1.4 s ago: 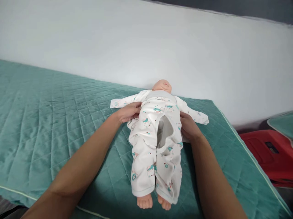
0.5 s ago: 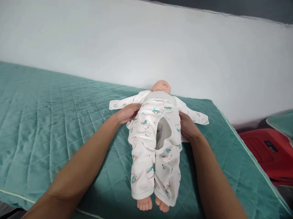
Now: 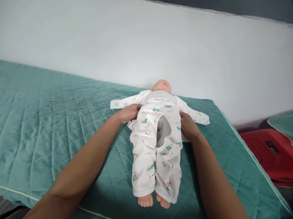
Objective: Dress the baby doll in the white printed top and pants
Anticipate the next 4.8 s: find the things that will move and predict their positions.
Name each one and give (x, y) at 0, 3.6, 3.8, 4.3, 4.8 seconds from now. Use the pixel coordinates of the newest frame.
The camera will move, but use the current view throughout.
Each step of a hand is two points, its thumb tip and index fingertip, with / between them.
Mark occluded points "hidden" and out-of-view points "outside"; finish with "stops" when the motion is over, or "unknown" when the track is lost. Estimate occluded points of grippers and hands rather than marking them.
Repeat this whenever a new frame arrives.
left hand: (144, 118)/(150, 113) (147, 109)/(148, 109) (144, 108)/(145, 108) (146, 100)/(146, 102) (152, 107)/(148, 106)
right hand: (171, 119)/(167, 114) (173, 113)/(170, 112) (177, 111)/(175, 111) (177, 109)/(177, 109) (171, 109)/(172, 109)

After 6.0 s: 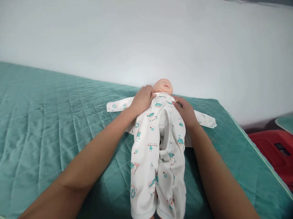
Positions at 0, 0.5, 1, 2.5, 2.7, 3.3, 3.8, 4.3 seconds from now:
white printed baby pants: (159, 150) (159, 143) (158, 140) (158, 142) (159, 145) (160, 144) (162, 148) (160, 146)
left hand: (155, 94)/(152, 95) (151, 92)/(150, 92) (150, 98)/(155, 95) (133, 141)/(129, 149) (135, 176)/(134, 176) (148, 193)/(152, 185) (144, 210)/(142, 218) (134, 213)/(135, 203)
right hand: (173, 101)/(173, 105) (173, 97)/(175, 101) (172, 101)/(167, 98) (166, 116)/(168, 120) (167, 115)/(168, 118) (171, 113)/(168, 116) (175, 112)/(170, 115) (175, 112)/(170, 115)

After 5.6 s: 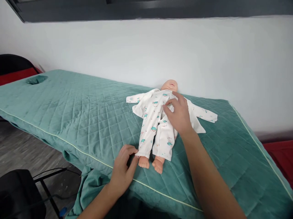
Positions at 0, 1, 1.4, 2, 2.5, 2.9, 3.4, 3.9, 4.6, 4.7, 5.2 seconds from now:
left hand: (137, 155)/(138, 153) (165, 155)/(169, 153) (165, 164)/(168, 166) (139, 163)/(149, 153) (137, 158)/(141, 159) (146, 106)/(149, 107) (160, 92)/(157, 96) (158, 91)/(155, 94) (158, 91)/(156, 94) (158, 92)/(158, 93) (151, 102)/(155, 95)
right hand: (165, 106)/(166, 106) (179, 102)/(178, 100) (178, 103)/(178, 99) (173, 104)/(174, 98) (173, 103)/(174, 97) (178, 100)/(178, 95) (181, 102)/(179, 98) (177, 97)/(177, 99) (178, 96)/(177, 95) (178, 97)/(175, 94) (179, 113)/(180, 103)

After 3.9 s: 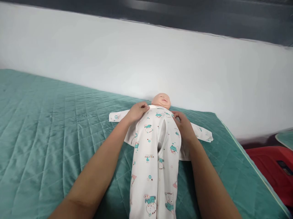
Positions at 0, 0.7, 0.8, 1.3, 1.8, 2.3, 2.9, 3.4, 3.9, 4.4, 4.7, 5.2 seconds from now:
white printed baby pants: (156, 158) (157, 157) (157, 156) (156, 156) (159, 161) (162, 155) (162, 158) (164, 165) (165, 167) stops
white printed baby top: (159, 123) (159, 123) (159, 123) (159, 123) (159, 123) (159, 123) (159, 123) (159, 123) (160, 127) (159, 127) (162, 129) (164, 132)
left hand: (149, 107)/(146, 111) (149, 107)/(147, 111) (149, 108)/(149, 109) (141, 121)/(146, 112) (146, 159)/(152, 144) (152, 150)/(155, 143) (140, 161)/(149, 156) (128, 160)/(142, 164) (127, 135)/(121, 130) (124, 133)/(121, 133) (139, 149)/(139, 147) (137, 148)/(136, 148)
right hand: (172, 115)/(172, 117) (173, 114)/(170, 111) (173, 115)/(168, 110) (176, 134)/(175, 122) (168, 162)/(163, 151) (170, 154)/(165, 148) (170, 159)/(166, 155) (189, 165)/(182, 168) (196, 145)/(194, 143) (181, 142)/(183, 142) (181, 144)/(183, 133) (196, 142)/(193, 137)

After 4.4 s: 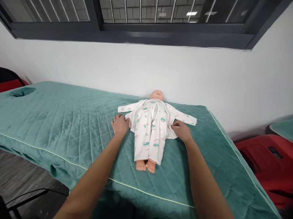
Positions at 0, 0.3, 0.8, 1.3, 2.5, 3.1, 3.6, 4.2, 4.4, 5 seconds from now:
left hand: (128, 118)/(126, 118) (137, 123)/(138, 124) (135, 122)/(136, 123) (139, 122)/(138, 124) (148, 117)/(150, 120) (154, 100)/(153, 102) (157, 98)/(157, 99) (158, 98)/(157, 101) (158, 100)/(157, 99) (156, 103)/(156, 96)
right hand: (171, 125)/(173, 125) (170, 125)/(173, 119) (177, 120)/(177, 118) (164, 116)/(162, 113) (161, 102)/(162, 101) (161, 102)/(159, 100) (161, 103)/(159, 98) (160, 102)/(157, 100) stops

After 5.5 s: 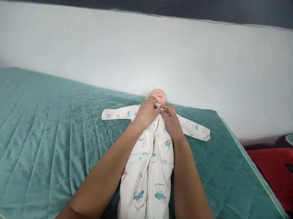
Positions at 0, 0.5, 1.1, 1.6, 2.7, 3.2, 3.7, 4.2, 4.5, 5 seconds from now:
left hand: (158, 108)/(157, 99) (158, 108)/(159, 100) (156, 109)/(160, 103) (155, 109)/(161, 102) (158, 107)/(159, 110) (156, 107)/(158, 110) (155, 108)/(162, 109) (156, 106)/(156, 107) (156, 103)/(158, 105) (154, 105)/(159, 105)

